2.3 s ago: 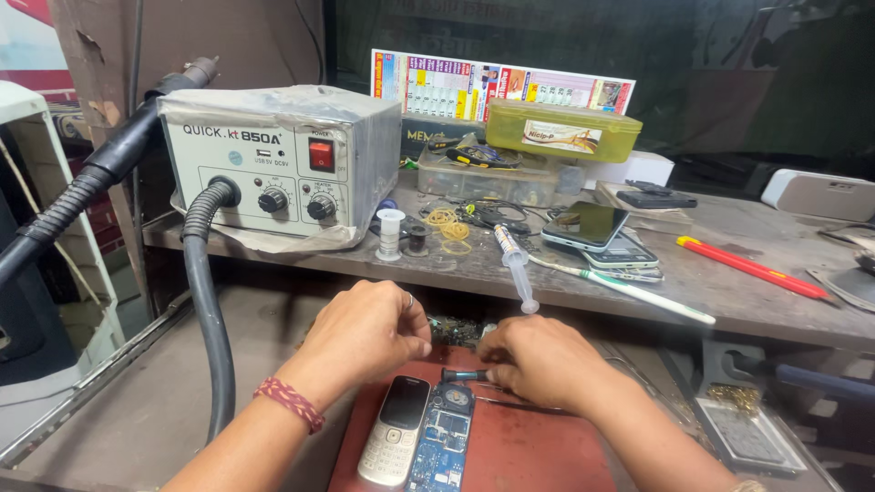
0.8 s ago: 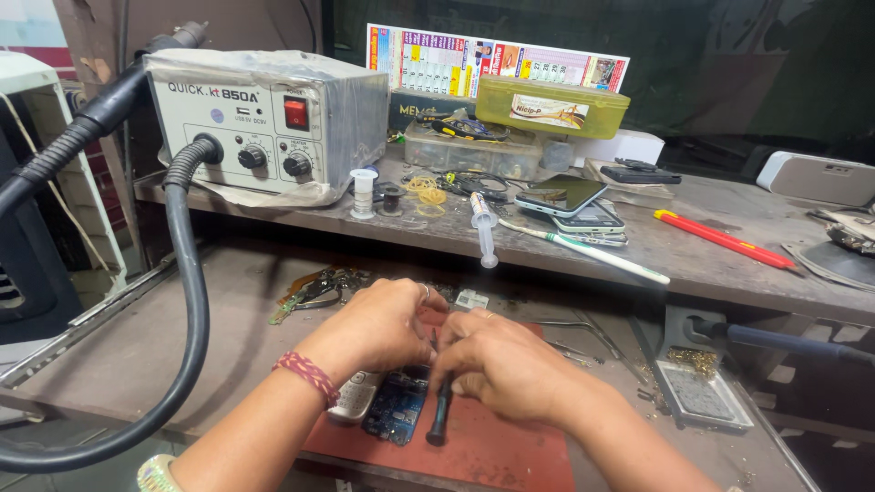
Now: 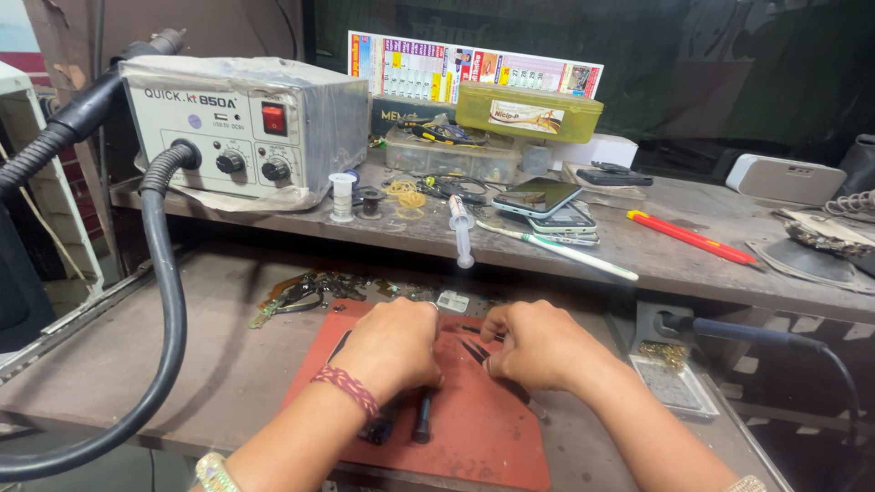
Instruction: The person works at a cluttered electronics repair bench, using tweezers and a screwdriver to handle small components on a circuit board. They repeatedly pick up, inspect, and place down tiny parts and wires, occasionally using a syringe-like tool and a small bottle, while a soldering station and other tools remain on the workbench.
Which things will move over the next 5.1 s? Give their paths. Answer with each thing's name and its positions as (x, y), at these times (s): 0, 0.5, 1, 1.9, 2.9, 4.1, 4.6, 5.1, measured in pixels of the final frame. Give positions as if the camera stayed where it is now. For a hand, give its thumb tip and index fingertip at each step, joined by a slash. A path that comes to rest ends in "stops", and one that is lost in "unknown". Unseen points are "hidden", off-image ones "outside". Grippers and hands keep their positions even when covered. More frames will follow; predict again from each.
straight steel tweezers: (492, 366) (505, 406) (450, 415) (436, 404) stops
straight steel tweezers: (472, 329) (472, 329) (472, 329) (485, 330) (471, 411) (450, 403) stops
curved-tip steel tweezers: (547, 323) (547, 323) (547, 323) (547, 323) (547, 323) (526, 313) (517, 344) (506, 349)
left hand: (431, 384)/(422, 345) (461, 383)/(451, 350) (441, 386)/(437, 338) (439, 331)/(444, 311) (428, 345)/(425, 324) (437, 314)/(440, 300) (447, 326)/(450, 310) (444, 325)/(445, 300)
right hand: (494, 369)/(492, 338) (499, 389)/(507, 380) (468, 381)/(468, 381) (507, 349)/(497, 325) (477, 389)/(466, 371) (538, 321)/(521, 300) (519, 340)/(510, 315) (528, 360)/(507, 337)

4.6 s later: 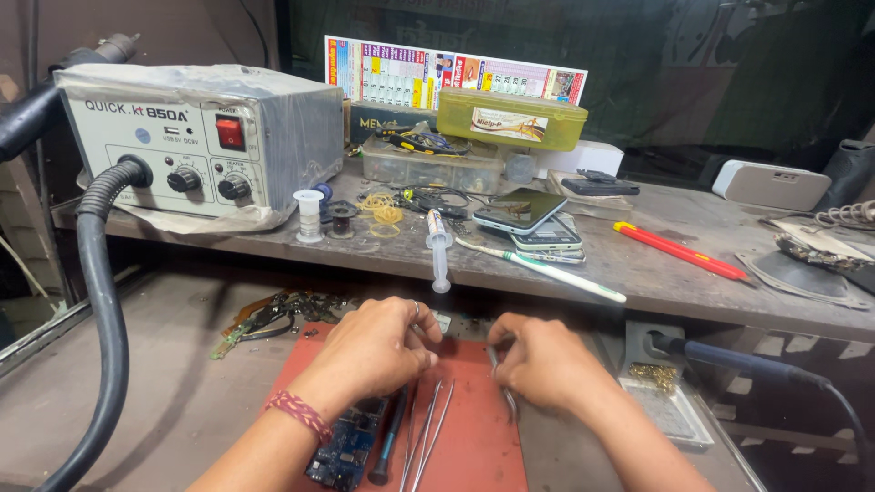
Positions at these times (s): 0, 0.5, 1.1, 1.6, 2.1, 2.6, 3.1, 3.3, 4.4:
curved-tip steel tweezers: (503, 383) (490, 387) (459, 446) (451, 453) stops
long pointed steel tweezers: hidden hidden hidden hidden hidden (576, 375) (563, 374) (530, 409) (477, 452)
left hand: (427, 361)/(430, 342) (423, 362)/(425, 333) (420, 371)/(423, 355) (434, 376)/(433, 356) (460, 369)/(452, 346) (468, 377)/(459, 357) (467, 376)/(464, 359) (458, 377)/(457, 358) (478, 422)/(467, 382)
right hand: (506, 373)/(496, 344) (515, 401)/(492, 373) (489, 419)/(475, 398) (530, 377)/(532, 359) (606, 369)/(581, 341) (602, 396)/(585, 367) (574, 399)/(565, 367) (539, 417)/(524, 382) (518, 433)/(516, 426)

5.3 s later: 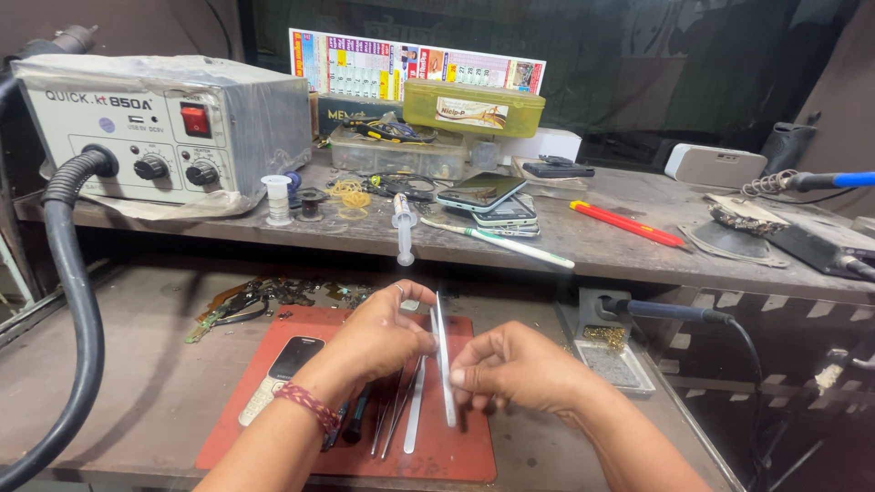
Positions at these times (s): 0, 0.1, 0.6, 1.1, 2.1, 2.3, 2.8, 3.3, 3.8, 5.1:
long pointed steel tweezers: (444, 361) (443, 365) (441, 420) (439, 408) stops
left hand: (432, 345)/(431, 306) (432, 350)/(438, 313) (433, 374)/(439, 354) (462, 332)/(450, 315) (446, 314)/(444, 307) (428, 308)/(445, 307) (426, 328)/(447, 308) (479, 334)/(514, 317) (464, 322)/(488, 319) (473, 338)/(480, 329)
right hand: (455, 379)/(461, 386) (459, 370)/(467, 377) (505, 368)/(519, 371) (534, 347)/(528, 348) (550, 313)/(521, 304) (546, 326)/(516, 309) (551, 332)/(530, 326) (549, 324)/(526, 322) (525, 353)/(515, 345) (523, 353)/(518, 350)

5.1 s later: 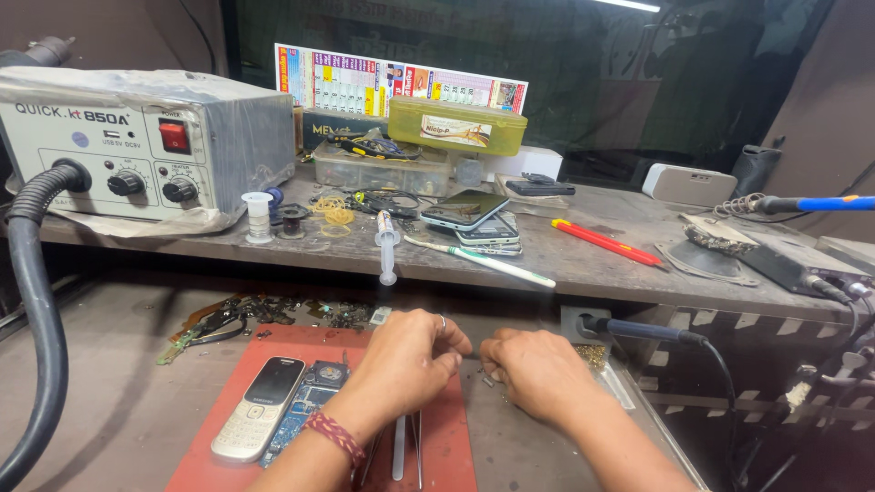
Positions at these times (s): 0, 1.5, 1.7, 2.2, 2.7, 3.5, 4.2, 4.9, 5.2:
long pointed steel tweezers: (418, 448) (418, 448) (418, 448) (418, 448) (415, 445) (410, 440) (378, 446) (352, 445) (341, 446)
left hand: (454, 358)/(461, 348) (466, 356)/(473, 348) (470, 361)/(475, 355) (455, 371)/(463, 367) (466, 372)/(474, 371) (353, 413)/(363, 396) (338, 423)/(350, 390) (326, 422)/(335, 383) (315, 424)/(326, 387)
right hand: (504, 373)/(499, 369) (504, 366)/(505, 362) (499, 359)/(506, 356) (496, 400)/(486, 384) (513, 379)/(503, 372) (418, 414)/(410, 399) (404, 429)/(380, 422) (378, 425)/(361, 422) (371, 425)/(353, 421)

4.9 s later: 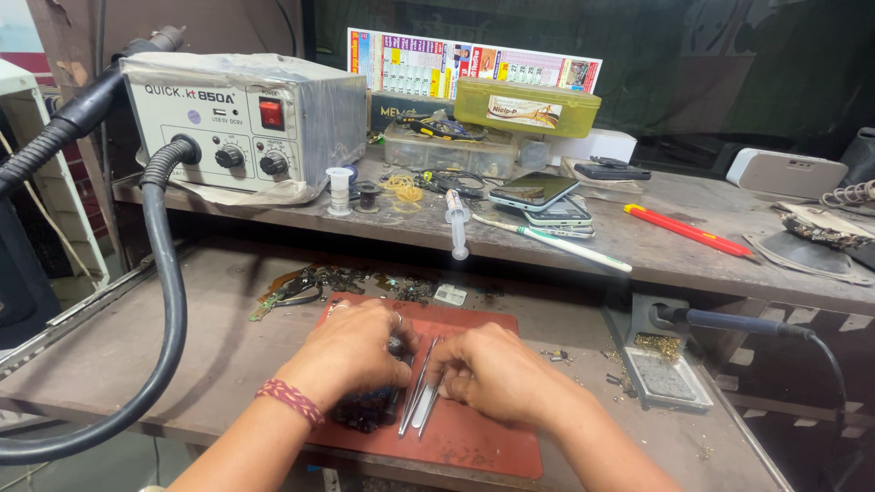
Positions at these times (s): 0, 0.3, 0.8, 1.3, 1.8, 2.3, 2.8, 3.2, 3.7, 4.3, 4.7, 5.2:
long pointed steel tweezers: (432, 403) (421, 403) (421, 404) (428, 393) (452, 363) stops
plastic syringe: (457, 221) (457, 221) (457, 221) (457, 221) (457, 221) (457, 221) (459, 213) (459, 213) (483, 213) (486, 198) (518, 206) (518, 247)
left hand: (404, 383)/(411, 349) (394, 383)/(403, 351) (391, 383)/(408, 351) (405, 363)/(408, 332) (433, 286)/(433, 267) (410, 247)/(420, 224) (404, 226)/(419, 201) (428, 249)/(439, 180) (441, 223)/(454, 172) (471, 198)/(475, 175) (500, 209)/(508, 197) (498, 263)/(514, 238)
right hand: (453, 389)/(436, 385) (446, 388)/(430, 383) (443, 395)/(429, 383) (462, 379)/(456, 371) (485, 320)/(473, 307) (460, 282)/(459, 261) (461, 254)/(457, 236) (470, 228)/(476, 208) (517, 206)/(522, 193) (546, 182)/(548, 167) (541, 175)/(583, 112) (608, 168)/(580, 146)

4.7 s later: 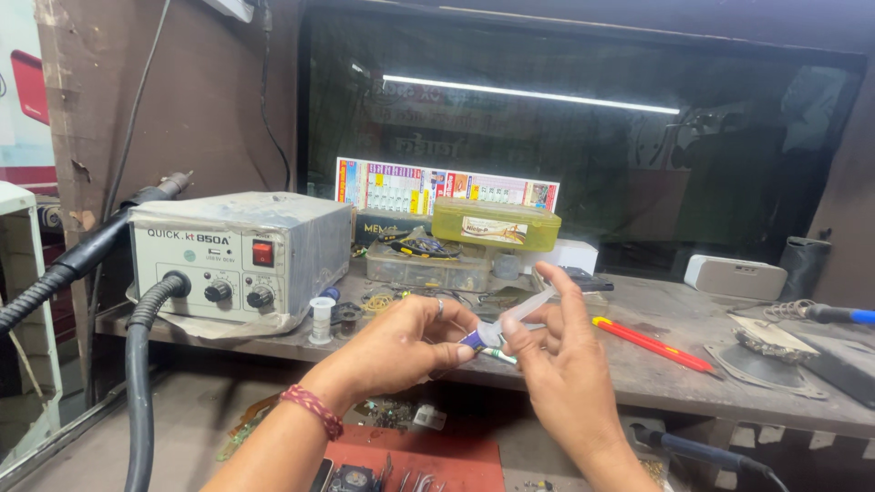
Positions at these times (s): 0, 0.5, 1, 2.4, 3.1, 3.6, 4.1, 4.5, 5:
plastic syringe: (492, 332) (495, 375) (486, 374) (580, 334) stops
red and yellow cutter: (654, 344) (654, 344) (654, 344) hidden (622, 340) (606, 347) (606, 333) stops
white and green toothbrush: (498, 355) (498, 355) (498, 355) (498, 355) (498, 355) (498, 355) (567, 355) (625, 301) (628, 347)
left hand: (472, 351)/(479, 337) (472, 404)/(487, 376) (474, 407)/(486, 377) (515, 320)/(512, 304) (525, 332)/(522, 314) (518, 332)/(512, 316) (517, 333)/(513, 314) (521, 321)/(516, 299) (500, 314)/(493, 300)
right hand: (507, 322)/(539, 264) (562, 323)/(539, 293) (557, 351)/(520, 350) (597, 323)/(608, 318) (624, 353)/(635, 334) (574, 334)/(582, 326) (577, 366)/(581, 354) (630, 314)/(643, 310) (624, 347)/(637, 344)

